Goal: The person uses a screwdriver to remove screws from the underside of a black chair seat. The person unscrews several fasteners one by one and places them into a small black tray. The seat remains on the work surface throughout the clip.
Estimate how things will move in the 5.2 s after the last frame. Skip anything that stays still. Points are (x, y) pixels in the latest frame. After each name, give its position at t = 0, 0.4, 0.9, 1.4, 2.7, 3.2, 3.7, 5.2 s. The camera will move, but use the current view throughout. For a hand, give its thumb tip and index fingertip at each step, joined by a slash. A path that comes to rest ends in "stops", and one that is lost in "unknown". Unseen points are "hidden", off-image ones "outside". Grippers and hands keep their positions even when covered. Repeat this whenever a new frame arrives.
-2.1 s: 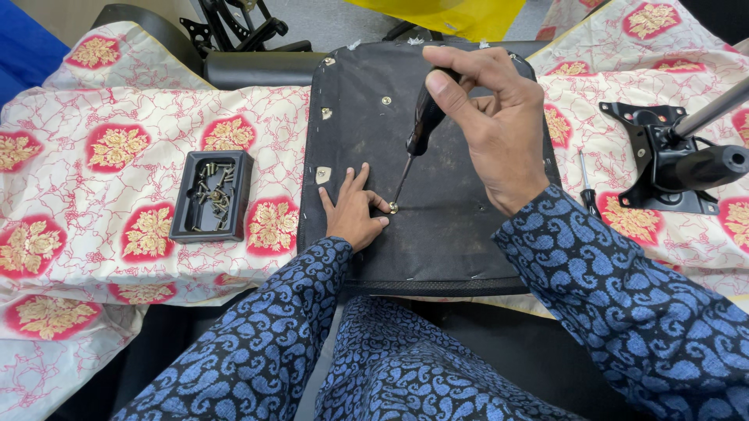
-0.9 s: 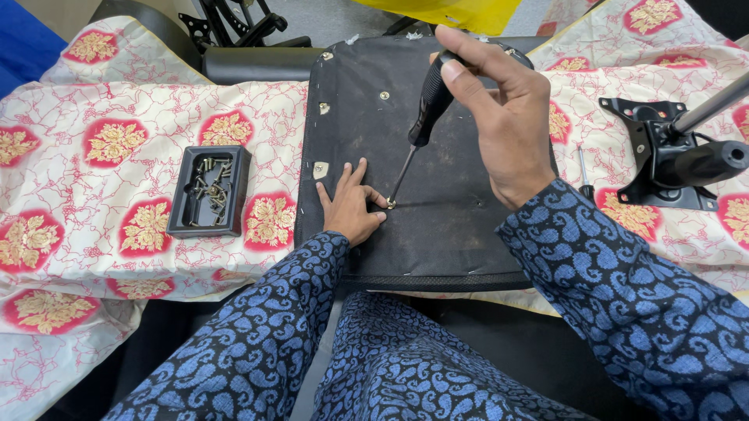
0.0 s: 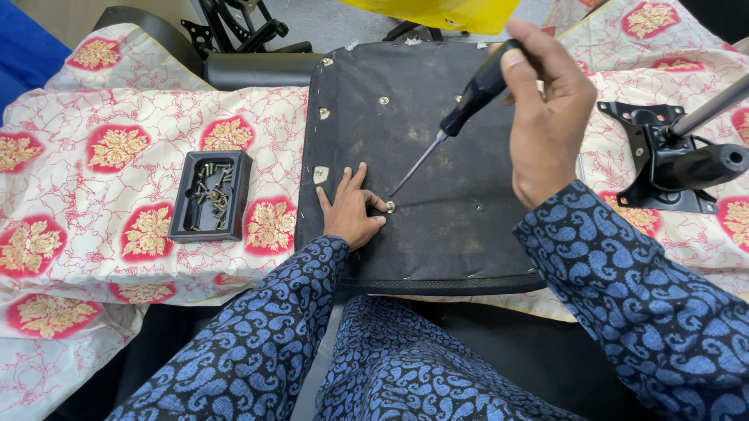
large black-handled screwdriver: (451, 124) (480, 150) (472, 172) stops
brass screw: (391, 206) (391, 206) (391, 206) (386, 208) hidden hidden (404, 191) hidden
left hand: (384, 223)/(383, 217) (382, 223)/(381, 217) (382, 223)/(381, 217) (385, 219)/(381, 214) (383, 222)/(378, 211) (383, 222)/(378, 213) (388, 211)/(382, 198) (188, 194)/(184, 193)
right hand: (513, 60)/(514, 29) (545, 150)/(540, 155) (530, 170)/(531, 182) (386, 210)/(393, 200) (384, 209)/(379, 202) (392, 211)/(379, 205) (412, 183)/(408, 180) (455, 184)/(449, 190)

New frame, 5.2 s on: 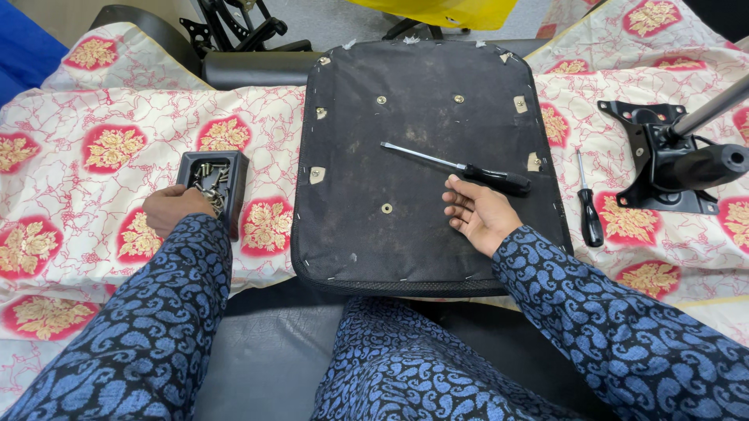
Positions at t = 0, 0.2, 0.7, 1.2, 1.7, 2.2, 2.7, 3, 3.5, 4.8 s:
large black-handled screwdriver: (468, 170) (468, 170) (468, 170) (468, 170) (468, 170) (468, 170) (468, 170) (473, 168) (490, 146) (525, 28)
small metal washer: (386, 208) (386, 208) (385, 207) (335, 197) (294, 188) (259, 182) stops
brass screw: (458, 98) (458, 98) (458, 98) (458, 98) (458, 98) (458, 98) (458, 98) (458, 98) (458, 98) (461, 79)
left hand: (187, 191)/(183, 190) (226, 175)/(214, 172) (388, 207)/(392, 199) (388, 207)/(383, 199) (276, 174)/(270, 175) (242, 196)/(249, 192) (326, 175)/(317, 163) (373, 209)/(354, 165) (375, 215)/(354, 167) (418, 185)/(397, 136)
right hand: (454, 180)/(448, 186) (457, 184)/(450, 188) (448, 188)/(448, 196) (446, 191)/(444, 198) (444, 193)/(443, 202) (440, 196)/(440, 203) (462, 199)/(468, 187) (497, 196)/(517, 167) (530, 154)/(536, 147) (535, 21)/outside

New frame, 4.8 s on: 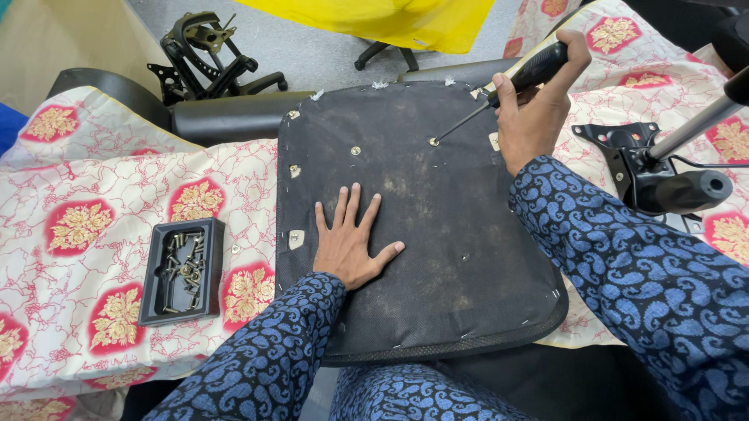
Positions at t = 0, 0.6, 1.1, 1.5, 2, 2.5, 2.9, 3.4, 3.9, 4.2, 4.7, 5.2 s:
large black-handled screwdriver: (494, 99) (475, 85) (470, 81) (468, 79) (454, 74) stops
right hand: (502, 81)/(557, 44) (486, 51)/(517, 20) (485, 34)/(506, 4) (483, 28)/(500, 5) (466, 15)/outside (477, 14)/outside (469, 16)/outside (469, 14)/outside (462, 13)/outside (472, 16)/outside (472, 16)/outside (470, 17)/outside

